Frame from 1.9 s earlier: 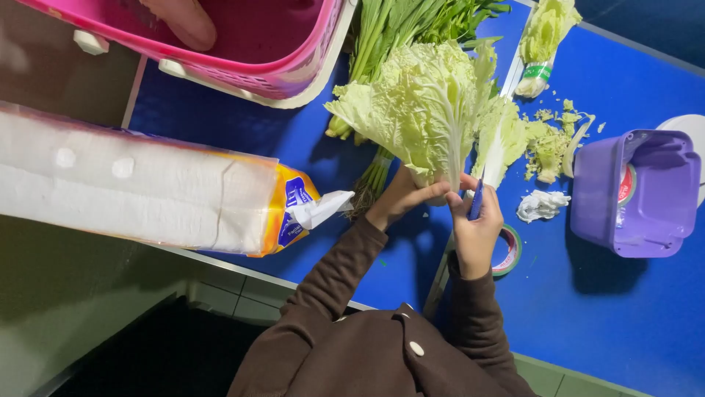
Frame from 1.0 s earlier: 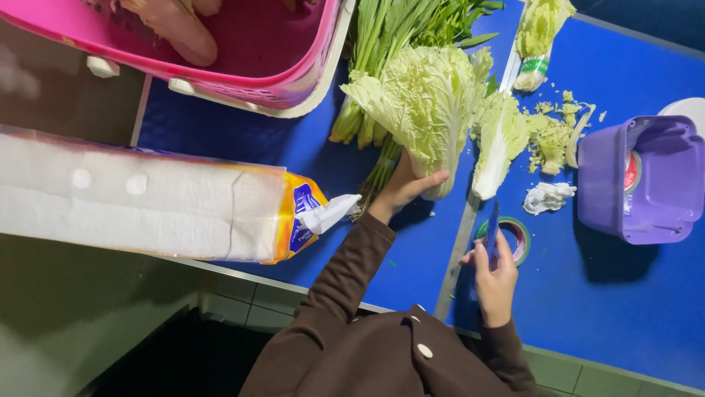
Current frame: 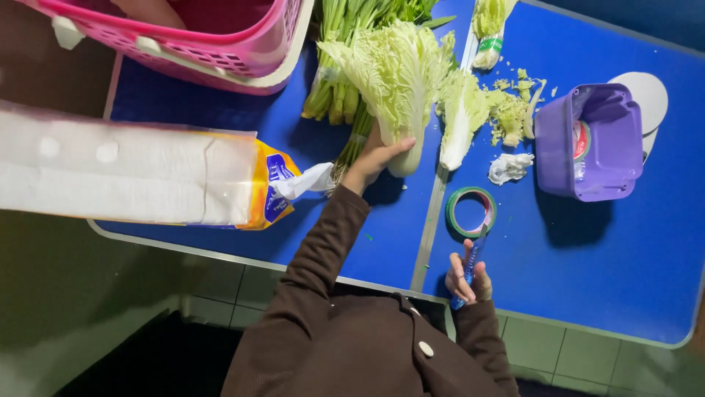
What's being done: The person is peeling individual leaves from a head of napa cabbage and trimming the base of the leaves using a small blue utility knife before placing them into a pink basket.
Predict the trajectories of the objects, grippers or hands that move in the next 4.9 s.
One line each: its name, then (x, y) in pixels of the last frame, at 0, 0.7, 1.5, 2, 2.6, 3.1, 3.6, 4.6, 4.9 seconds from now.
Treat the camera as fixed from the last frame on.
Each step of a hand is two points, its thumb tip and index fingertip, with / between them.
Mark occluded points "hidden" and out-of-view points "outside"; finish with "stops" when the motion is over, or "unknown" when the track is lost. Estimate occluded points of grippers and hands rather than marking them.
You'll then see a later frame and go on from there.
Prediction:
napa cabbage head: (397, 90) (405, 98) (423, 98) (426, 94) (393, 103) (422, 116) (403, 102) (420, 89) (415, 90)
blue utility knife: (470, 262) (473, 253) (445, 162) (440, 164) (424, 176) (483, 140) (469, 136) (458, 143) (450, 146)
left hand: (418, 139)/(388, 103) (418, 151)/(412, 136) (430, 151)/(403, 111) (414, 135)/(402, 101) (388, 135)/(399, 121) (403, 152)/(430, 161) (397, 133)/(425, 133) (424, 146)/(404, 109) (424, 139)/(405, 107)
right hand: (482, 264)/(466, 238) (484, 261)/(467, 232) (428, 157)/(436, 139) (417, 162)/(441, 139) (404, 178)/(421, 146) (457, 142)/(466, 114) (449, 133)/(454, 117) (422, 146)/(450, 121) (416, 151)/(447, 122)

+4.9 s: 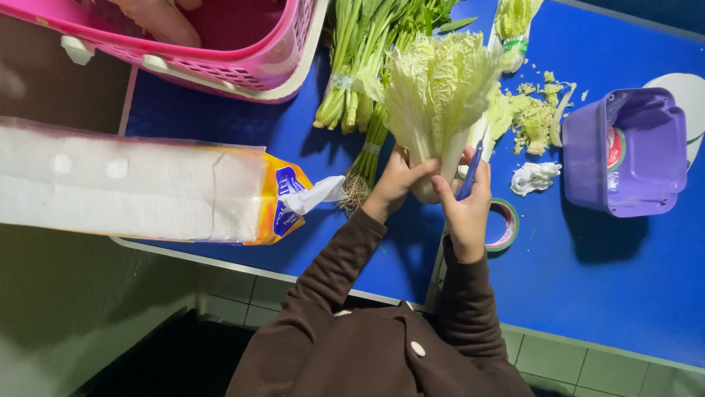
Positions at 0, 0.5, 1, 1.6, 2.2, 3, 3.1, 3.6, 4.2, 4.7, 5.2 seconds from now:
napa cabbage head: (437, 110) (435, 102) (449, 98) (435, 95) (432, 95) (430, 95) (431, 95) (432, 92) (438, 89) (428, 88) (465, 94)
blue utility knife: (471, 171) (467, 184) (462, 182) (487, 177) (489, 148) (503, 155) (476, 163) (465, 165) (455, 179) (459, 177) (451, 180)
left hand: (444, 160)/(425, 125) (438, 171)/(415, 124) (438, 183)/(421, 118) (432, 169)/(408, 116) (432, 169)/(404, 112) (432, 166)/(404, 113) (433, 165)/(405, 112) (436, 165)/(402, 113) (436, 165)/(403, 112) (434, 165)/(395, 110) (420, 151)/(422, 114)
right hand: (436, 175)/(470, 145) (427, 187)/(454, 162) (434, 184)/(450, 170) (462, 170)/(487, 149) (474, 157)/(486, 162) (476, 153)/(490, 134) (449, 167)/(466, 140) (438, 166)/(447, 154) (442, 164)/(442, 163) (424, 178)/(449, 156) (420, 179)/(458, 156)

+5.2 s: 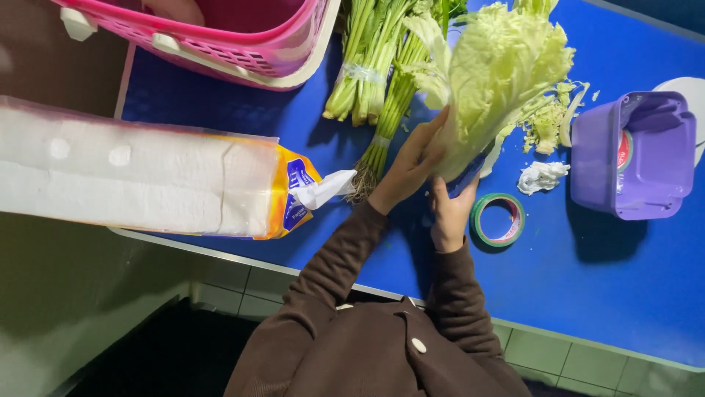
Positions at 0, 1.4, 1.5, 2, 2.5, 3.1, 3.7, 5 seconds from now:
napa cabbage head: (490, 88) (507, 98) (485, 89) (446, 86) (438, 86) (428, 89) (415, 85) (446, 95)
blue utility knife: (467, 176) (499, 178) (487, 177) (464, 185) (484, 168) (483, 172) (478, 172) (451, 208)
large napa cabbage leaf: hidden hidden hidden hidden (488, 97) (481, 95) (535, 103) (546, 146)
left hand: (442, 145)/(445, 107) (452, 161)/(459, 132) (451, 166)/(455, 126) (444, 154)/(433, 118) (445, 157)/(435, 120) (449, 159)/(438, 121) (452, 161)/(439, 129) (454, 169)/(441, 136)
right hand: (436, 173)/(475, 151) (480, 175)/(487, 160) (455, 171)/(501, 151) (435, 187)/(485, 151) (465, 160)/(471, 150) (455, 167)/(473, 150) (471, 166)/(468, 158) (462, 171)/(475, 155)

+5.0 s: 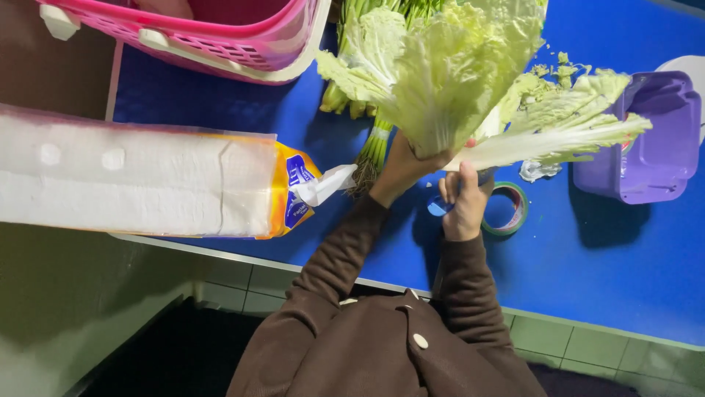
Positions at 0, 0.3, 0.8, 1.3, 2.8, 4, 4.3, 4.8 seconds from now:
napa cabbage head: (446, 83) (423, 77) (385, 82) (391, 81) (385, 76) (395, 77) (462, 74) (453, 94)
blue utility knife: (454, 198) (453, 196) (457, 196) (460, 206) (431, 199) (461, 193) (495, 210) (517, 224)
large napa cabbage leaf: (551, 132) (548, 146) (531, 150) (545, 137) (507, 160) (507, 160) (539, 176) (558, 164)
left hand: (457, 160)/(442, 126) (451, 158)/(439, 133) (439, 148)/(424, 113) (436, 145)/(425, 111) (435, 139)/(420, 105) (439, 138)/(417, 102) (460, 147)/(426, 112) (452, 144)/(418, 110)
right hand: (464, 161)/(476, 144) (473, 163)/(489, 149) (479, 158)/(481, 141) (494, 160)/(488, 146) (446, 187)/(424, 178) (453, 181)/(449, 165) (481, 195)/(489, 177) (497, 203)/(505, 192)

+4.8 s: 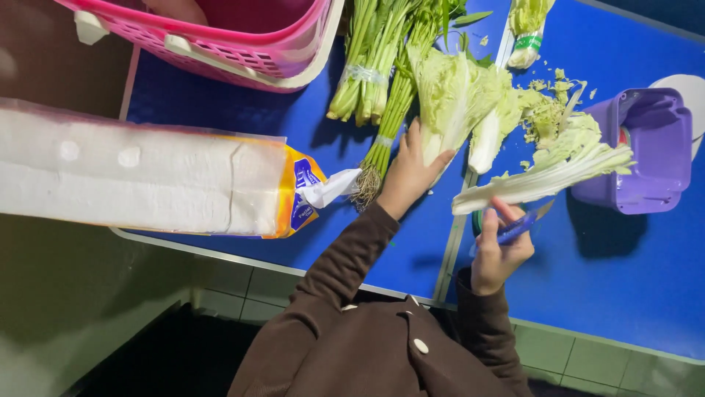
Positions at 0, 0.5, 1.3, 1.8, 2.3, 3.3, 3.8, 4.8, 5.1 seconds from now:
napa cabbage head: (452, 105) (503, 83) stops
blue utility knife: (513, 229) (626, 182) (622, 57) (595, 74) (553, 79) (632, 81) (644, 104) (581, 97) (588, 85)
large napa cabbage leaf: (551, 171) (654, 67) outside outside outside outside outside outside outside
left hand: (451, 153)/(418, 120) (511, 149)/(505, 100) (524, 64)/(514, 32) (507, 61)/(511, 28) (515, 14)/outside (537, 20)/outside (496, 63)/(513, 39) (545, 67)/(520, 78) (540, 87)/(524, 67)
right hand: (494, 209)/(502, 199) (579, 160)/(590, 154) (645, 64)/(621, 24) (562, 77)/(591, 32) (553, 107)/(567, 57) (634, 94)/(652, 53) (671, 90)/outside (636, 85)/(572, 86) (644, 74)/(593, 73)

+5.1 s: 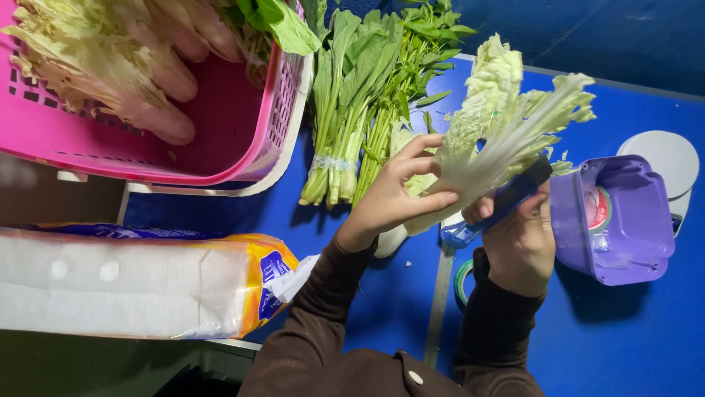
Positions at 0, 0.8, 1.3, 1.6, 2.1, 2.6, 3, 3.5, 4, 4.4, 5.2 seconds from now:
blue utility knife: (504, 201) (492, 205) (492, 200) (489, 200) (514, 193) (538, 186) (536, 201) (515, 222) (505, 219) (510, 202) (519, 210)
large napa cabbage leaf: (501, 138) (462, 140) (467, 146) (457, 141) (457, 137) (463, 154) (471, 186) (449, 232) (450, 233) (458, 209) (456, 187)
left hand: (461, 202)/(447, 181) (452, 194)/(446, 159) (462, 207)/(469, 176) (461, 194)/(468, 164) (448, 184)/(464, 185) (449, 198)/(460, 161) (447, 210)/(431, 211) (439, 225)/(417, 227) (437, 223)/(417, 226) (437, 214)/(411, 219) (431, 189)/(400, 197)
right hand: (553, 193)/(507, 190) (524, 194)/(506, 145) (523, 188)/(481, 178) (516, 183)/(497, 150) (533, 175)/(553, 135) (541, 190)/(545, 175) (545, 210)/(538, 167) (523, 225)/(497, 184) (514, 223)/(485, 201) (518, 209)/(504, 186) (530, 218)/(517, 169)

